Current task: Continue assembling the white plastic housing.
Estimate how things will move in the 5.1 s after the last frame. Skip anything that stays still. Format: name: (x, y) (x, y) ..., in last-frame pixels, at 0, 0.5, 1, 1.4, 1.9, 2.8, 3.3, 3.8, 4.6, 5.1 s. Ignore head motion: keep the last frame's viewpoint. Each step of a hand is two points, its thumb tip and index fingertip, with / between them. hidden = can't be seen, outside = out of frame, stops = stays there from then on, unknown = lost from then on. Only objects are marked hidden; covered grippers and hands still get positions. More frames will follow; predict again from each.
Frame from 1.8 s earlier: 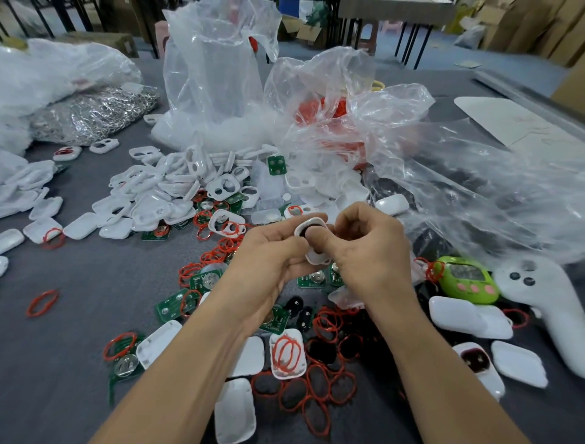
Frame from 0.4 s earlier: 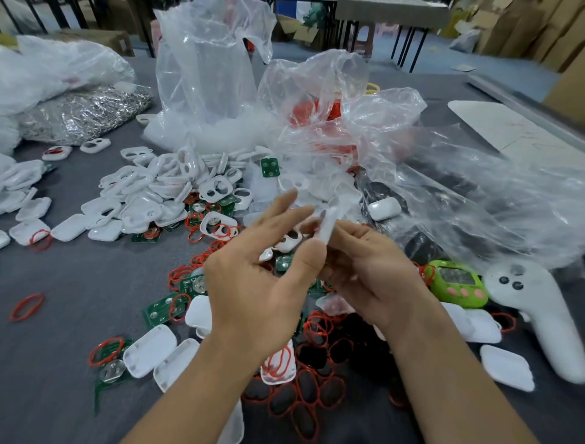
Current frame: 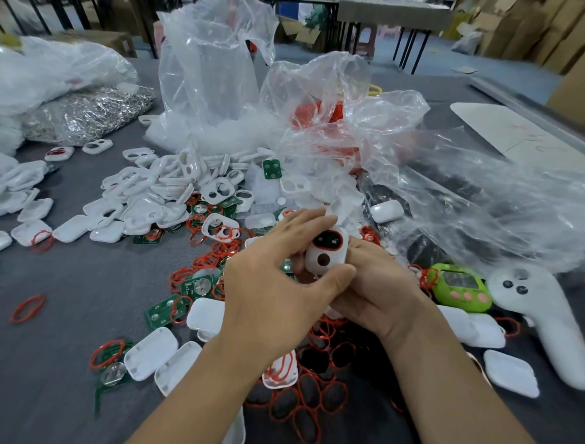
white plastic housing with dark oval window: (326, 251) (306, 238) (274, 235) (273, 238) (289, 252) (292, 257) (296, 252) (309, 265) (302, 256) (298, 258)
left hand: (349, 269)/(336, 212) (313, 242)/(318, 220) (269, 229)/(280, 223) (279, 228)/(285, 219) (291, 240)/(299, 239) (291, 253)/(299, 252) (295, 250)/(303, 242) (306, 262)/(319, 253) (302, 258)/(309, 225) (300, 271)/(314, 233)
right hand: (306, 253)/(297, 244) (313, 230)/(303, 236) (386, 253)/(369, 245) (360, 267)/(352, 267) (368, 251)/(362, 257) (293, 261)/(291, 252) (305, 261)/(300, 255) (312, 275)/(323, 260) (310, 254)/(318, 259) (304, 254)/(316, 259)

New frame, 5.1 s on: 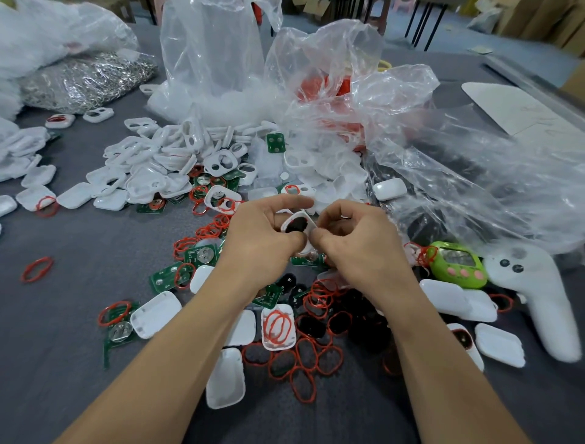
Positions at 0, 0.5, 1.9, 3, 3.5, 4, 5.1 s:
white plastic housing with dark oval window: (299, 231) (310, 210) (306, 216) (301, 208) (300, 214) (301, 209) (225, 170)
left hand: (301, 243)/(316, 207) (310, 213)/(318, 220) (308, 221)/(328, 208) (302, 216)/(317, 209) (301, 219)/(310, 222) (293, 192)/(321, 196) (207, 152)/(242, 158)
right hand: (305, 227)/(316, 232) (314, 214)/(312, 211) (309, 222)/(320, 236) (312, 210)/(310, 228) (311, 218)/(309, 239) (307, 219)/(311, 235) (283, 161)/(278, 161)

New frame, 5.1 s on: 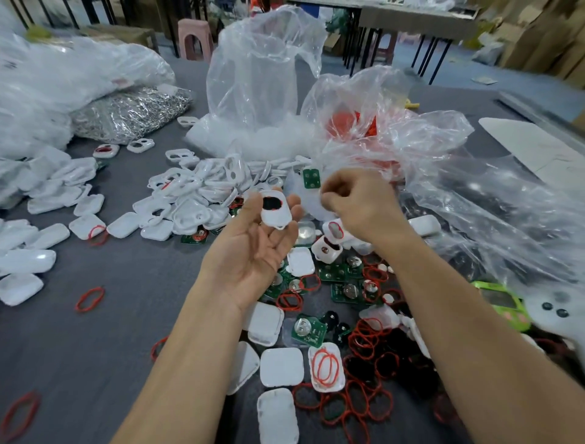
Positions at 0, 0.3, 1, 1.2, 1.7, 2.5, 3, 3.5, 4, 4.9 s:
white plastic housing with dark oval window: (274, 209) (328, 236) (349, 247) (350, 247) (342, 248) (345, 254) (346, 257) (342, 254) (341, 259) (346, 240)
translucent silicone insert: hidden (356, 234) (359, 242) (382, 253) (384, 253) (348, 254) (348, 257) (343, 255) (341, 259) (346, 238)
left hand: (261, 193)/(289, 196) (325, 230)/(333, 214) (357, 244)/(358, 224) (355, 253)/(357, 222) (345, 280)/(351, 219) (341, 281)/(353, 225) (341, 284)/(354, 228) (341, 273)/(355, 227) (332, 245)/(343, 235) (340, 231)/(358, 230)
right hand: (323, 198)/(321, 199) (359, 234)/(366, 230) (366, 235)/(364, 220) (390, 241)/(373, 239) (387, 253)/(373, 227) (350, 255)/(360, 247) (345, 250)/(359, 253) (340, 250)/(359, 258) (352, 240)/(346, 251) (343, 243)/(343, 251)

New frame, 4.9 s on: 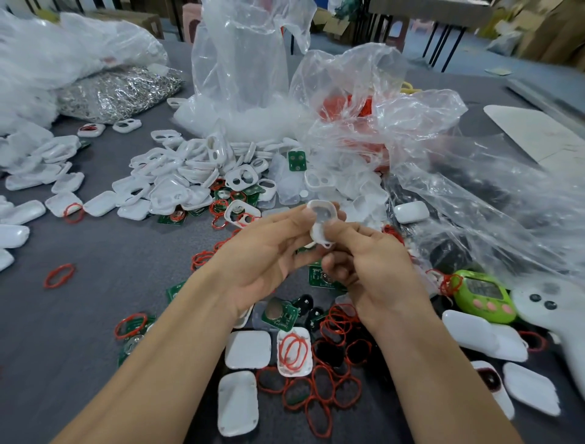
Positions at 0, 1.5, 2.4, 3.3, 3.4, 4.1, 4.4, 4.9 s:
white plastic housing with dark oval window: (322, 222) (315, 229) (323, 240) (325, 237) (325, 237) (324, 241) (321, 243) (326, 247)
green circuit board with coin battery: hidden (335, 223) (326, 232) (325, 233) (325, 232) (324, 236) (321, 239) (326, 243)
left hand: (315, 212)/(336, 213) (308, 217)/(331, 218) (314, 219)/(342, 227) (317, 222)/(348, 223) (317, 238)/(347, 226) (319, 249)/(340, 235) (320, 243)/(342, 242) (324, 250)/(348, 241)
right hand: (320, 225)/(319, 234) (348, 219)/(346, 223) (339, 219)/(335, 221) (336, 215)/(347, 209) (334, 215)/(345, 209) (334, 219)/(338, 220) (328, 223)/(330, 225) (325, 233)/(325, 220)

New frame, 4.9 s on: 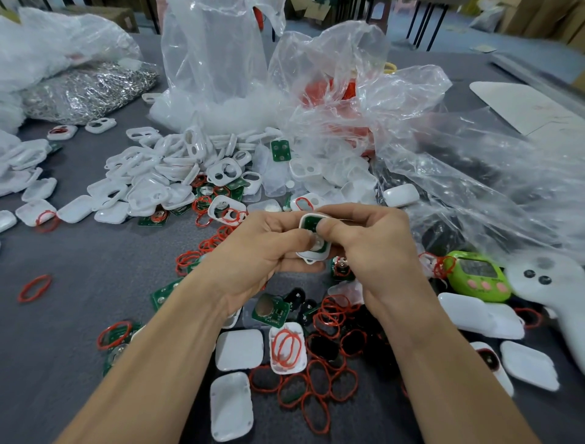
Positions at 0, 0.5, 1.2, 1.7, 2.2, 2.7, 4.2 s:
white plastic housing with dark oval window: (314, 238) (306, 233) (306, 230) (308, 229) (309, 225) (310, 225) (306, 211)
green circuit board with coin battery: (314, 233) (307, 228) (307, 227) (308, 225) (309, 224) (310, 223) (306, 210)
left hand: (314, 240)/(337, 230) (303, 234)/(325, 228) (304, 228)/(329, 225) (306, 228)/(329, 223) (306, 224)/(327, 215) (305, 215)/(326, 214) (295, 210)/(320, 205)
right hand: (313, 223)/(312, 210) (310, 235)/(305, 211) (309, 232)/(303, 206) (308, 233)/(304, 207) (318, 216)/(307, 203) (321, 207)/(308, 204) (309, 214)/(313, 185)

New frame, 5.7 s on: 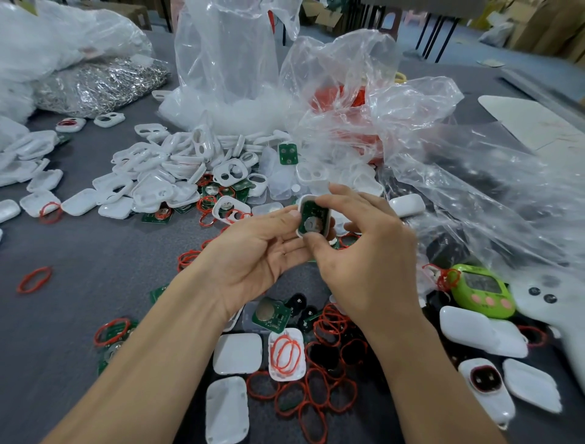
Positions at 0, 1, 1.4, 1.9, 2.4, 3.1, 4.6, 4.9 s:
white plastic housing with dark oval window: (313, 218) (313, 215) (317, 222) (324, 233) (326, 232) (325, 229) (323, 237) (322, 239)
green circuit board with coin battery: (314, 219) (317, 227) (339, 217) (330, 229) (329, 228) (328, 227) (323, 234) (322, 236)
left hand: (301, 215)/(320, 209) (302, 213)/(322, 209) (305, 215)/(326, 219) (313, 212)/(330, 231) (315, 217)/(331, 232) (313, 218)/(329, 229) (320, 240)/(330, 229) (320, 240)/(329, 229)
right hand: (307, 234)/(318, 195) (321, 226)/(330, 223) (347, 209)/(353, 211) (343, 212)/(347, 213) (341, 212)/(345, 216) (342, 205)/(347, 216) (329, 223)/(330, 218) (329, 224)/(330, 215)

